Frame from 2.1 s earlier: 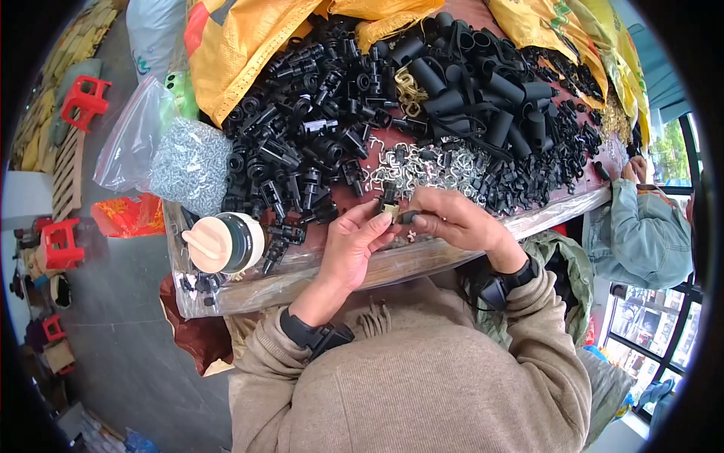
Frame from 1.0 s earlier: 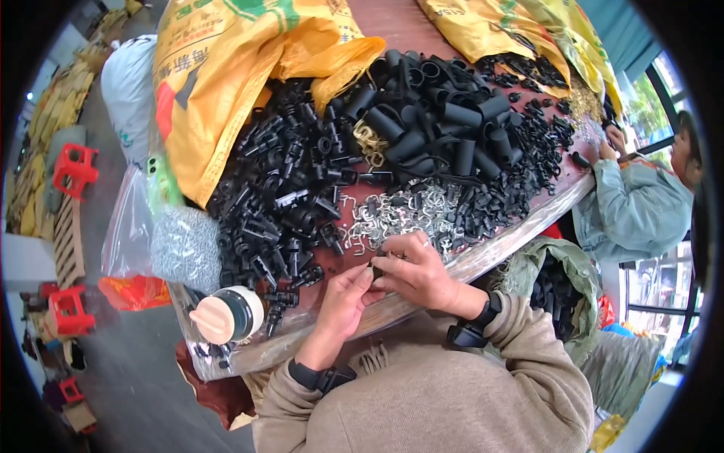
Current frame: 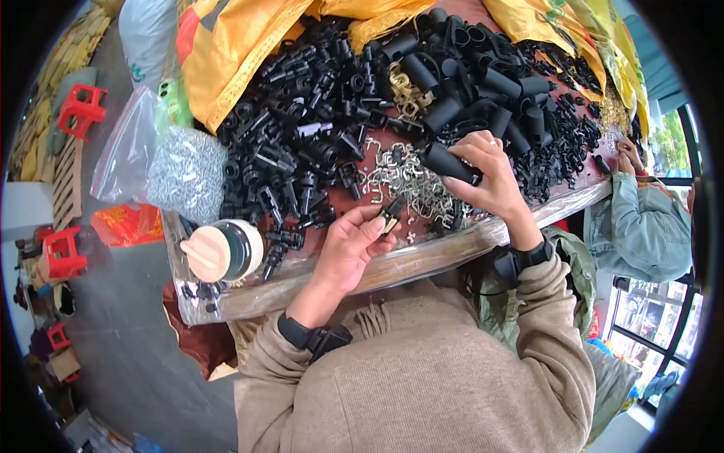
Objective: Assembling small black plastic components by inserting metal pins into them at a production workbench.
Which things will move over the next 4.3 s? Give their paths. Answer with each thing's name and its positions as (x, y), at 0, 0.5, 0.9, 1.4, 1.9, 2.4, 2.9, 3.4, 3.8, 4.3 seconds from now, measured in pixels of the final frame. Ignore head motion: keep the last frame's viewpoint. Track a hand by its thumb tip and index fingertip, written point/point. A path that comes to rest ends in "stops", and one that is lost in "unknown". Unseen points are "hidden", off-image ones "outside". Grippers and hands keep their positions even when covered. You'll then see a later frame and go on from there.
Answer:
black plastic valve body with brass lever: (390, 214) (386, 217) (392, 226) (391, 229) (386, 229) (385, 229) (390, 227) (388, 223) (397, 220) (409, 216)
black cylindrical sleeve with strap: (449, 164) (434, 205) (437, 214) (425, 228) (419, 228) (418, 231) (423, 235) (418, 238) (414, 244) (428, 231)
left hand: (378, 219)/(386, 208) (374, 221)/(380, 206) (385, 230)/(386, 213) (390, 235)/(388, 216) (387, 233)/(386, 217) (384, 228)/(386, 219) (392, 225)/(394, 219) (394, 223)/(398, 219) (394, 222)/(394, 209) (416, 236)/(410, 204)
right hand: (455, 180)/(453, 146) (446, 185)/(422, 194) (448, 192)/(429, 201) (436, 211)/(420, 216) (430, 203)/(411, 220) (431, 205)/(413, 220) (442, 206)/(419, 228) (434, 215)/(412, 223) (423, 268)/(390, 204) (426, 266)/(411, 196)

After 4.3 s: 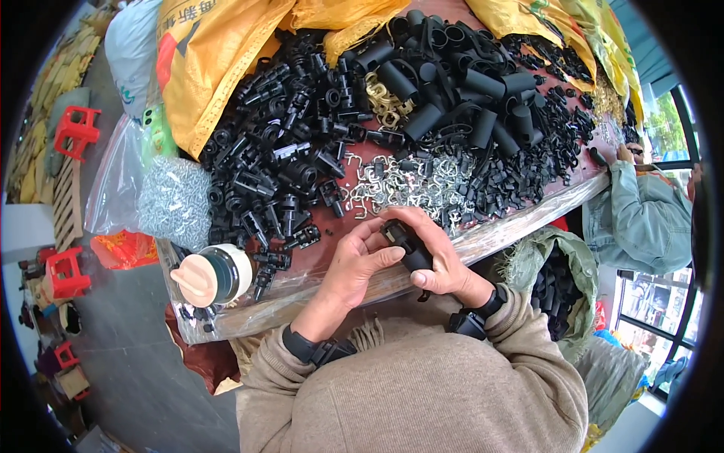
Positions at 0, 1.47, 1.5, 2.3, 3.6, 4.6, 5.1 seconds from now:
black cylindrical sleeve with strap: (409, 247) (453, 248) (456, 250) hidden hidden hidden hidden
black plastic valve body: (333, 197) (333, 197) (333, 197) (344, 208) (353, 232) (378, 239) (361, 228)
small metal pin: hidden hidden hidden hidden (396, 231) (396, 246) hidden
left hand: (401, 251)/(395, 218) (434, 243)/(426, 219) (434, 243)/(427, 219) (341, 219)/(346, 195) (361, 236)/(367, 220) (368, 246)/(382, 231) (349, 239)/(363, 224)
right hand: (409, 283)/(393, 212) (475, 230)/(442, 217) (479, 232)/(446, 219) (438, 235)/(432, 225) (395, 230)/(399, 226) (404, 254)/(403, 246) (424, 264)/(423, 261)

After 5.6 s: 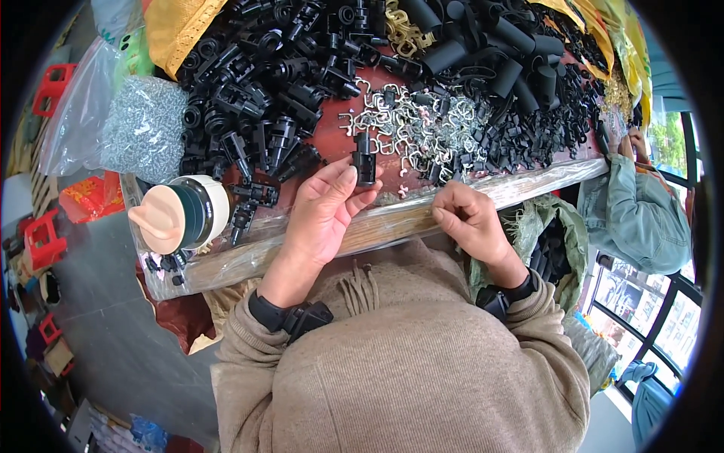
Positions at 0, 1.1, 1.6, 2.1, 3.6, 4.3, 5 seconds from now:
black plastic valve body: (363, 162) (377, 210) (366, 214) (388, 209) (396, 198) (381, 184) (376, 184)
left hand: (350, 170)/(365, 156) (405, 212)/(399, 203) (397, 229)/(392, 222) (384, 213)/(404, 199) (393, 211)/(407, 202) (366, 189)/(387, 181) (360, 187)/(380, 181)
right hand: (434, 216)/(441, 215) (415, 203)/(414, 206) (418, 200)/(416, 205) (421, 208)/(422, 204) (402, 220)/(407, 218) (473, 150)/(477, 143) (467, 143)/(474, 139)

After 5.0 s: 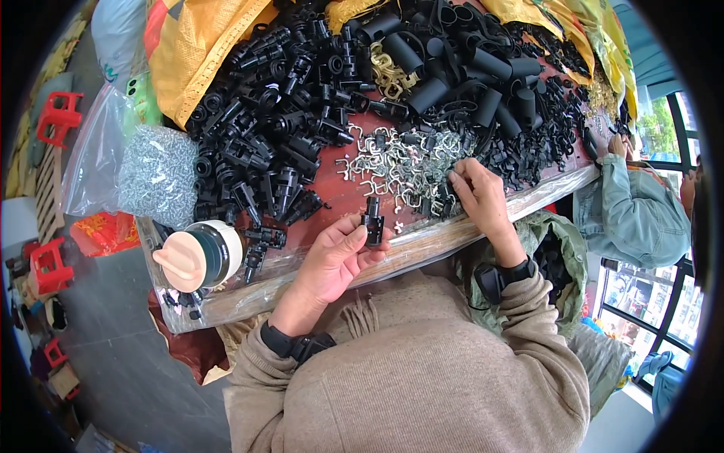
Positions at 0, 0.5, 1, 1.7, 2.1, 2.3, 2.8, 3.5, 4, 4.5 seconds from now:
black plastic valve body: (372, 223) (373, 225) (378, 222) (386, 227) (378, 223) (379, 222) (376, 218) (388, 221) (391, 222) (393, 225)
bent silver metal clip: (451, 172) (452, 179) (399, 225) (400, 235) (401, 241) (402, 240) (406, 228) (391, 236) stops
left hand: (358, 227)/(376, 220) (358, 231)/(375, 221) (364, 229)/(382, 218) (368, 230)/(388, 225) (361, 223)/(386, 221) (359, 223)/(386, 221) (361, 220)/(381, 214) (373, 229)/(387, 217) (378, 228)/(390, 220) (382, 231)/(396, 225)
right hand: (455, 175)/(462, 170) (458, 173)/(456, 178) (406, 226)/(403, 223) (399, 267)/(389, 240) (407, 252)/(403, 229) (408, 244)/(406, 231) (408, 232)/(414, 226) (397, 234)/(404, 232) (399, 231)/(406, 228) (405, 237)/(407, 233)

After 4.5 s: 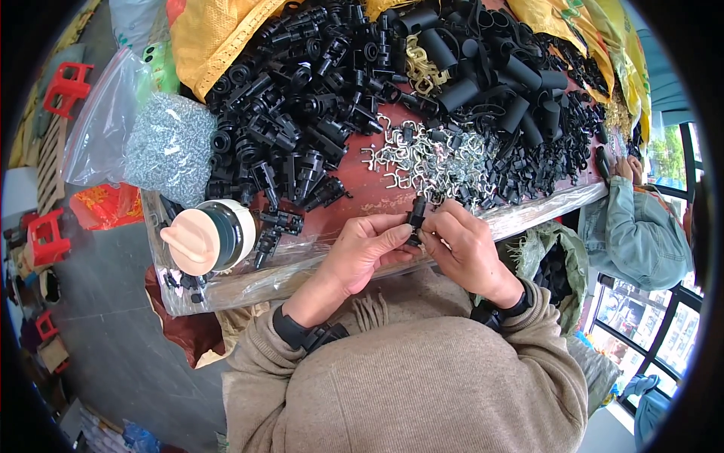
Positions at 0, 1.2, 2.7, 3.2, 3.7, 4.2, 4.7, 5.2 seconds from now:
black plastic valve body: (415, 221) (411, 223) hidden (396, 232) (391, 225) (388, 214) (382, 209) (407, 202)
brass-colored lever: hidden hidden hidden hidden hidden hidden (447, 92) (443, 202)
right hand: (426, 234)/(430, 230) (403, 245)/(411, 213) (521, 333)/(526, 316) (493, 285)/(508, 253) (414, 51)/(410, 31) (419, 86)/(410, 58) (450, 101)/(445, 95) (451, 178)/(432, 188)

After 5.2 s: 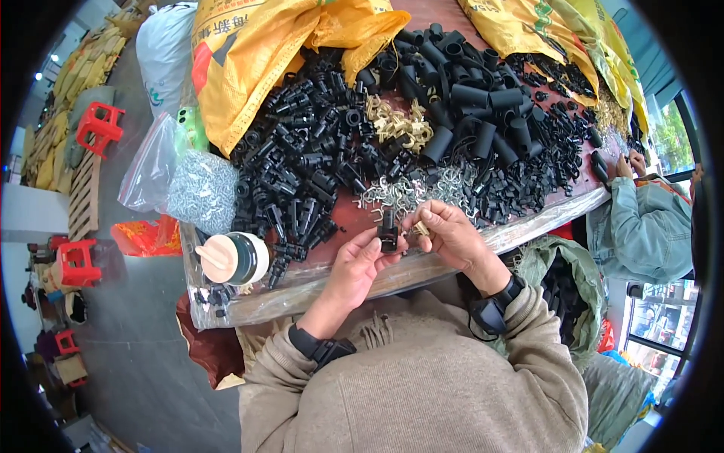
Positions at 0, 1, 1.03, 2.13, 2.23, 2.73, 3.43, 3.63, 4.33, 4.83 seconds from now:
black plastic valve body: (388, 231) (401, 231) (401, 231) (394, 243) (391, 242) (383, 239) (390, 232) (391, 232) (386, 232) (387, 252)
brass-colored lever: (421, 229) (403, 237) (403, 237) (394, 250) (390, 249) (382, 244) (391, 241) (391, 240) (387, 238) (388, 263)
small black plastic button: hidden hidden hidden hidden hidden hidden (404, 234) (404, 234) (408, 236) (397, 249)
left hand: (377, 241)/(393, 229) (390, 243)/(401, 232) (391, 243)/(400, 232) (388, 252)/(395, 246) (387, 251)/(394, 246) (376, 248)/(383, 239) (384, 243)/(390, 234) (384, 243)/(391, 233) (381, 242)/(387, 234) (380, 268)/(387, 254)
right hand: (425, 207)/(411, 218) (410, 233)/(413, 234) (409, 234)/(412, 235) (432, 208)/(430, 196) (439, 195)/(435, 184) (430, 193)/(429, 187) (411, 238)/(401, 228) (411, 236)/(401, 226) (416, 236)/(408, 229) (406, 252)/(404, 243)

